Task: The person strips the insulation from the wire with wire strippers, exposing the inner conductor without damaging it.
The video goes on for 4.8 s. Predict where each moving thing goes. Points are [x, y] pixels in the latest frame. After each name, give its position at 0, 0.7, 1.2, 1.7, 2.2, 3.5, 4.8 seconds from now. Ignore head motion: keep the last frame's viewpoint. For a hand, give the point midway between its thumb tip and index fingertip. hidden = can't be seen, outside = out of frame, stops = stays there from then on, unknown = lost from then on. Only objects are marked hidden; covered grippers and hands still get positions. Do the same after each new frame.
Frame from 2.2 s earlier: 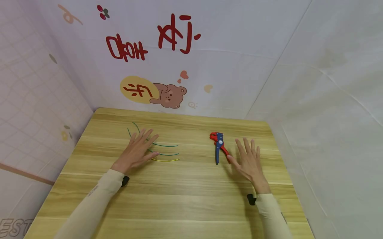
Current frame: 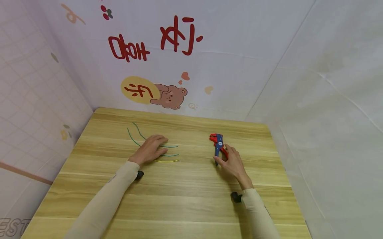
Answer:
green wire: [151, 143] [151, 143] [151, 143] [151, 144] [152, 142] [157, 139] [172, 132]
left hand: [166, 145] [167, 149] [166, 151] [165, 150] [167, 146] [171, 138] [179, 133]
right hand: [220, 151] [219, 153] [219, 154] [220, 156] [222, 159] [221, 153] [212, 149]

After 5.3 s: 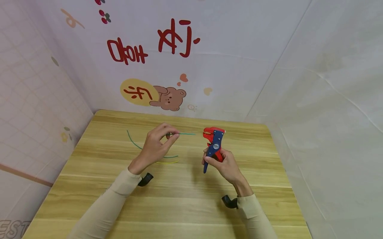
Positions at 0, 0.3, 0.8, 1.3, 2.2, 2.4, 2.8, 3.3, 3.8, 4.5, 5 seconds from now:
green wire: [171, 134] [172, 135] [172, 136] [173, 137] [176, 137] stops
left hand: [178, 136] [179, 137] [179, 138] [181, 138] [183, 139] [184, 139] stops

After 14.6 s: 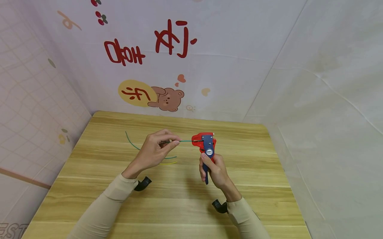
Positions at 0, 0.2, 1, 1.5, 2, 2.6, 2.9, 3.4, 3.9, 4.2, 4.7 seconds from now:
red and blue wire stripper: [209, 153] [209, 153] [209, 153] [209, 153] [216, 151] [241, 150] [240, 151] [237, 152] [234, 155] stops
green wire: [172, 141] [172, 141] [172, 141] [172, 141] [165, 138] [146, 134] [145, 134] [146, 132] [149, 134] [154, 135] [158, 134]
left hand: [179, 144] [180, 144] [179, 144] [179, 144] [170, 140] [151, 135] [152, 135] [152, 134] [156, 135] [161, 137] [168, 136]
right hand: [201, 163] [201, 163] [201, 163] [201, 163] [210, 158] [232, 155] [232, 156] [229, 158] [225, 160] stops

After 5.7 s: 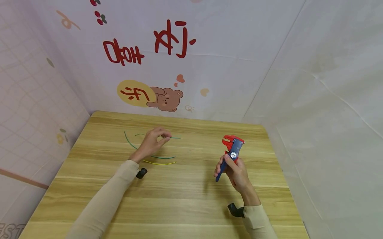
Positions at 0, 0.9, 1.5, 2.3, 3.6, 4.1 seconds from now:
red and blue wire stripper: [232, 156] [231, 157] [231, 157] [231, 157] [227, 159] [225, 160]
green wire: [159, 136] [153, 141] [151, 143] stops
left hand: [169, 139] [168, 145] [166, 146] [166, 148] [166, 148] [163, 153]
right hand: [224, 161] [222, 162] [222, 162] [221, 163] [218, 165] [217, 166]

